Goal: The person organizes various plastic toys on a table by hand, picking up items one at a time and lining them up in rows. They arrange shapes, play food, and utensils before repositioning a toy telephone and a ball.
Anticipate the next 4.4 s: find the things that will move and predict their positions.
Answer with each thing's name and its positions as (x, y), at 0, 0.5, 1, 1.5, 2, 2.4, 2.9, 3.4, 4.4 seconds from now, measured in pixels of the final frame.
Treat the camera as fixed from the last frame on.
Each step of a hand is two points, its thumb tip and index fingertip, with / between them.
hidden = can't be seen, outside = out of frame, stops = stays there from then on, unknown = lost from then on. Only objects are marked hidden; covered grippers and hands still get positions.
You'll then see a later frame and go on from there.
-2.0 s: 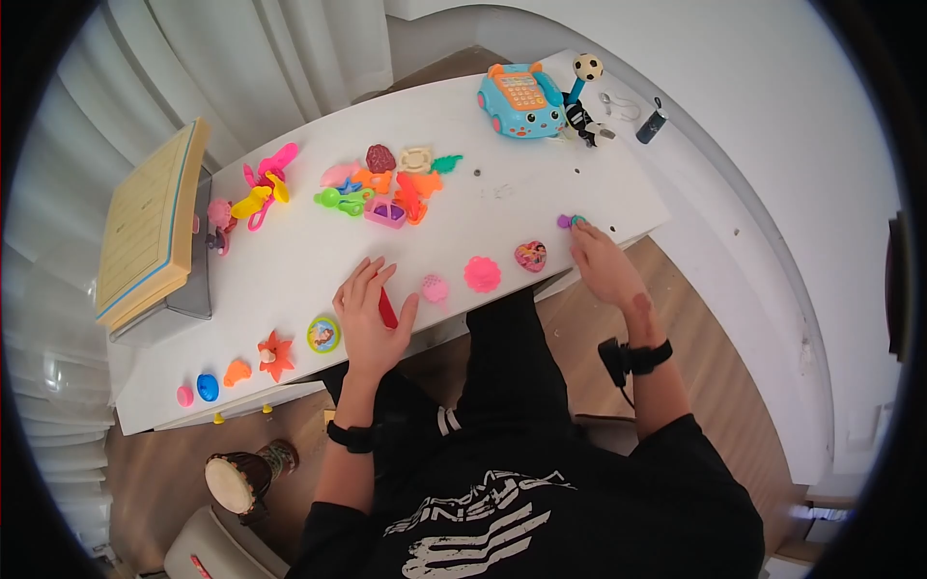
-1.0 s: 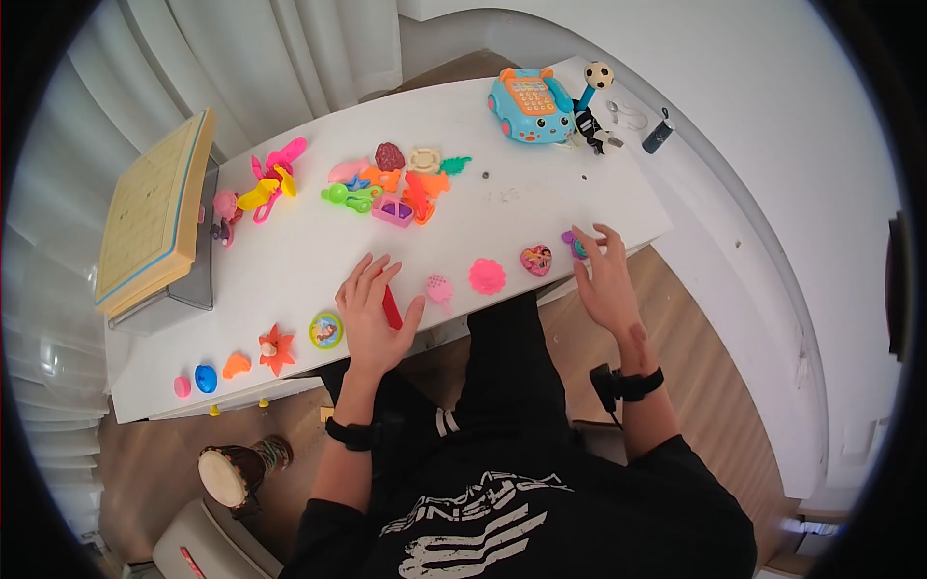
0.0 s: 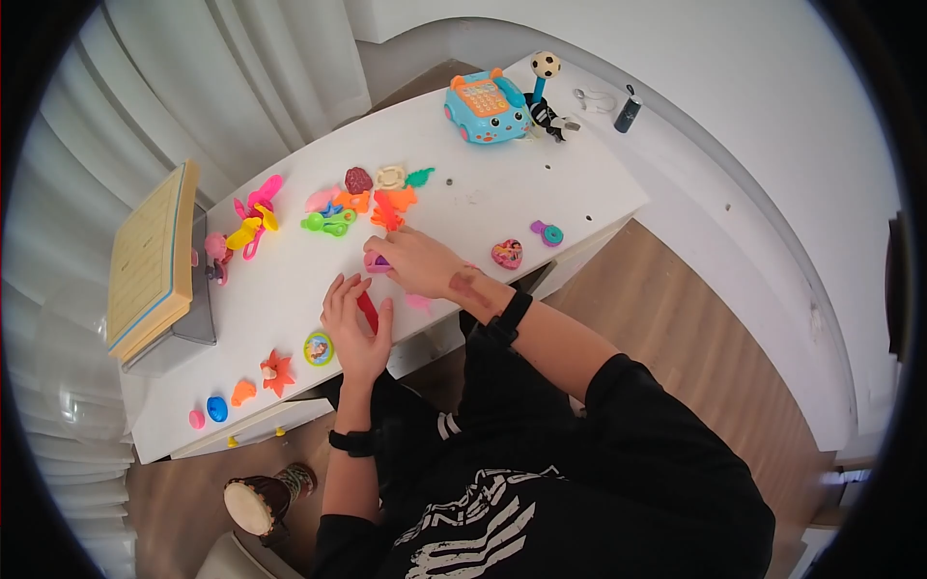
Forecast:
pink and purple toy basket: (378, 261) (550, 186) (577, 210) stops
red toy chili pepper: (388, 207) (388, 207) (388, 207) (388, 207) (399, 197) (422, 188) (435, 195) stops
orange seahorse-like toy: (387, 219) (387, 219) (387, 219) (387, 219) (387, 219) (387, 219) (398, 230) (516, 164) (597, 197)
right hand: (385, 268)/(374, 255) (543, 196)/(551, 167) (572, 219)/(578, 196) (406, 228)/(397, 197) (406, 223)/(406, 208) (423, 217)/(429, 198) (415, 239)/(427, 219) (536, 179)/(539, 160) (604, 212)/(604, 201)

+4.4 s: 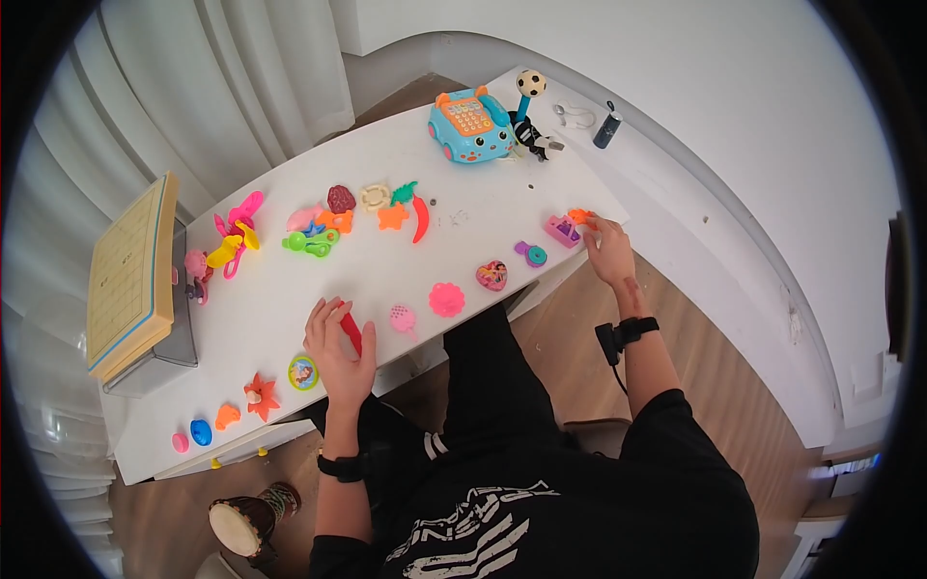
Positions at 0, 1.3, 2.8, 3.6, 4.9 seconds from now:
orange turtle-like toy: (392, 216) (392, 216) (392, 216) (379, 240) (609, 174)
right hand: (587, 232)/(587, 221) (429, 241)/(424, 215) (595, 227)/(587, 217) (381, 288)/(375, 257) (611, 172)/(612, 154)

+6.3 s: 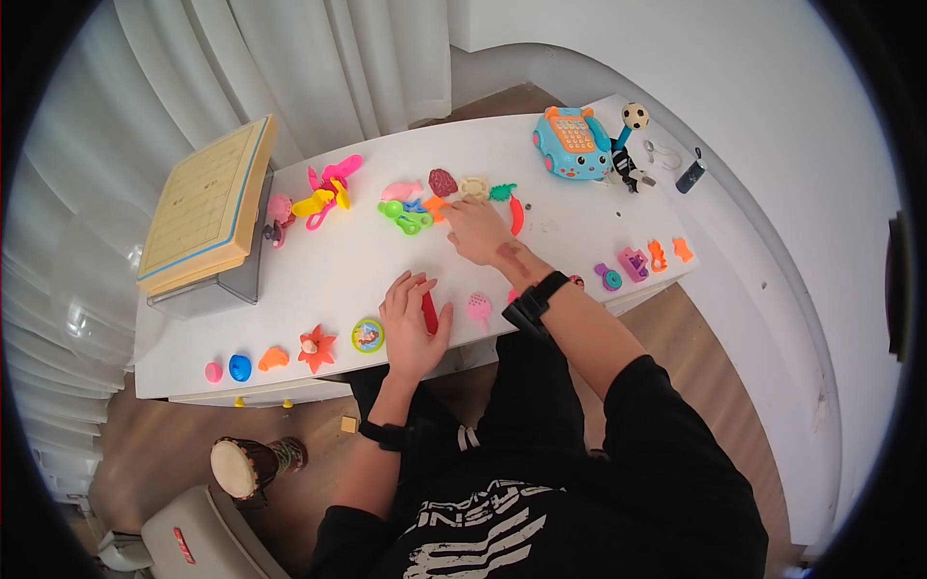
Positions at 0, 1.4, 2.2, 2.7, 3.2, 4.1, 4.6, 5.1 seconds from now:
orange fish-like toy: (436, 207) (620, 211) (658, 214) (668, 218) stops
teal sea creature toy: (503, 193) (503, 193) (503, 193) (503, 193) (496, 181) (637, 224) stops
right hand: (449, 236)/(440, 215) (614, 215)/(617, 212) (650, 202)/(656, 217) (571, 189)/(569, 177) (508, 186)/(504, 183) (649, 229)/(643, 214) (665, 233)/(660, 222) (641, 213)/(635, 203)

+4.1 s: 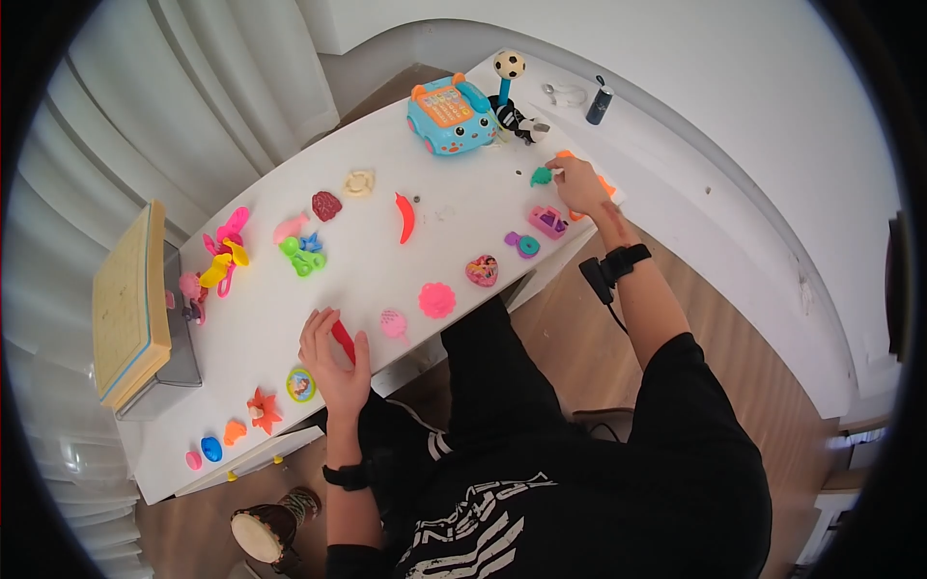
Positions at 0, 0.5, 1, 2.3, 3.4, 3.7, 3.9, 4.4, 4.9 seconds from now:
red toy chili pepper: (407, 217) (407, 217) (407, 217) (411, 232) (486, 176) (482, 178) (495, 184) stops
right hand: (555, 179)/(544, 164) (574, 176)/(568, 166) (538, 166)/(531, 156) (434, 231)/(430, 231) (496, 193)/(496, 191) (490, 196)/(492, 187) (414, 225)/(404, 208) (321, 267)/(314, 251) (314, 263)/(320, 241)

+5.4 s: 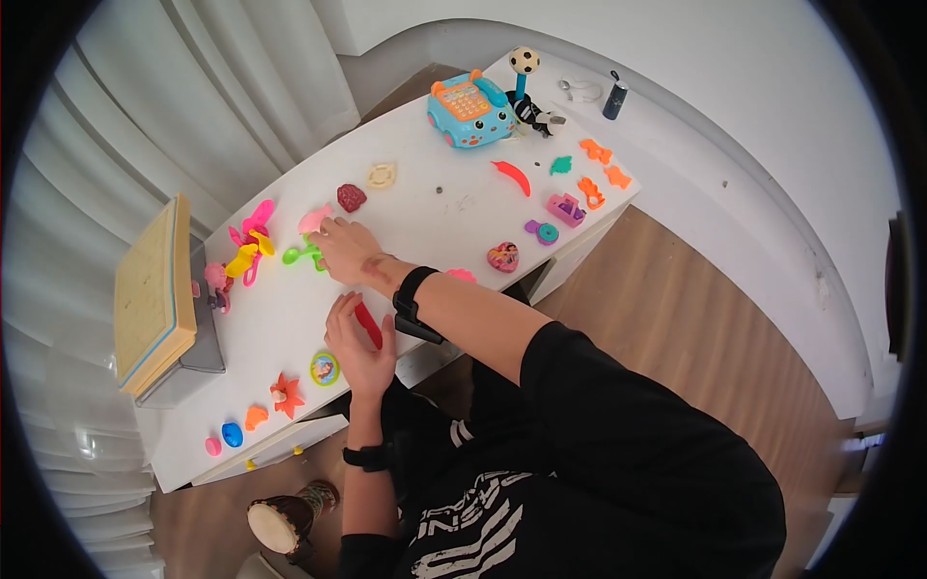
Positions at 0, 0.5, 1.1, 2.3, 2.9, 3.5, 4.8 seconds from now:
green toy spoon: (304, 253) (309, 238) (455, 193) (478, 191) (476, 188) (490, 184) (486, 184)
right hand: (323, 258)/(317, 240) (335, 237)/(335, 236) (474, 200)/(478, 203) (508, 183)/(511, 182) (503, 191)/(506, 185) (507, 208)/(504, 203) (378, 204)/(378, 175)

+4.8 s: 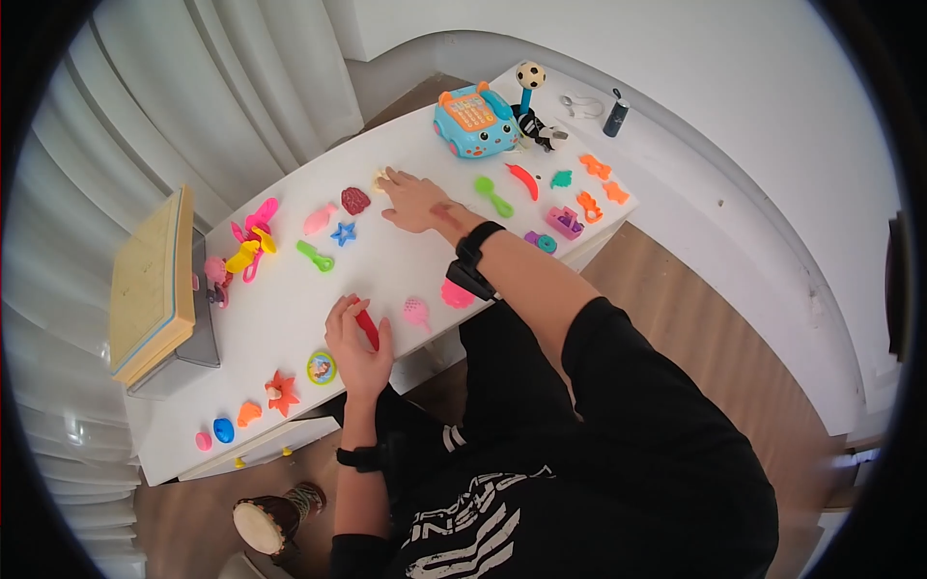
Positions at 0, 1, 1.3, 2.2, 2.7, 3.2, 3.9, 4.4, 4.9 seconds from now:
green toy utensil with flat handle: (316, 256) (316, 256) (316, 256) (316, 256) (316, 256) (316, 256) (309, 261) (331, 268) (328, 294)
cream toy ring: (381, 181) (459, 212) stops
dark red toy berry: (355, 201) (355, 201) (355, 201) (416, 229) (415, 234) stops
blue toy star: (345, 233) (345, 233) (345, 233) (345, 233) (345, 233) (369, 247) (371, 257) (374, 266) hidden
left hand: (383, 321)/(366, 301) (380, 322)/(362, 302) (381, 322)/(363, 302) (382, 323)/(361, 301) (379, 323)/(359, 303) (378, 323)/(355, 302) (357, 320)/(327, 299) (362, 322)/(335, 298) (360, 320)/(326, 302)
right hand: (383, 209)/(383, 179) (489, 233)/(461, 223) (479, 220)/(457, 211) (443, 242)/(428, 242) (405, 237)/(375, 227) (391, 276)/(371, 249) (347, 279)/(324, 275) (370, 299)/(352, 293) (318, 270)/(311, 263)

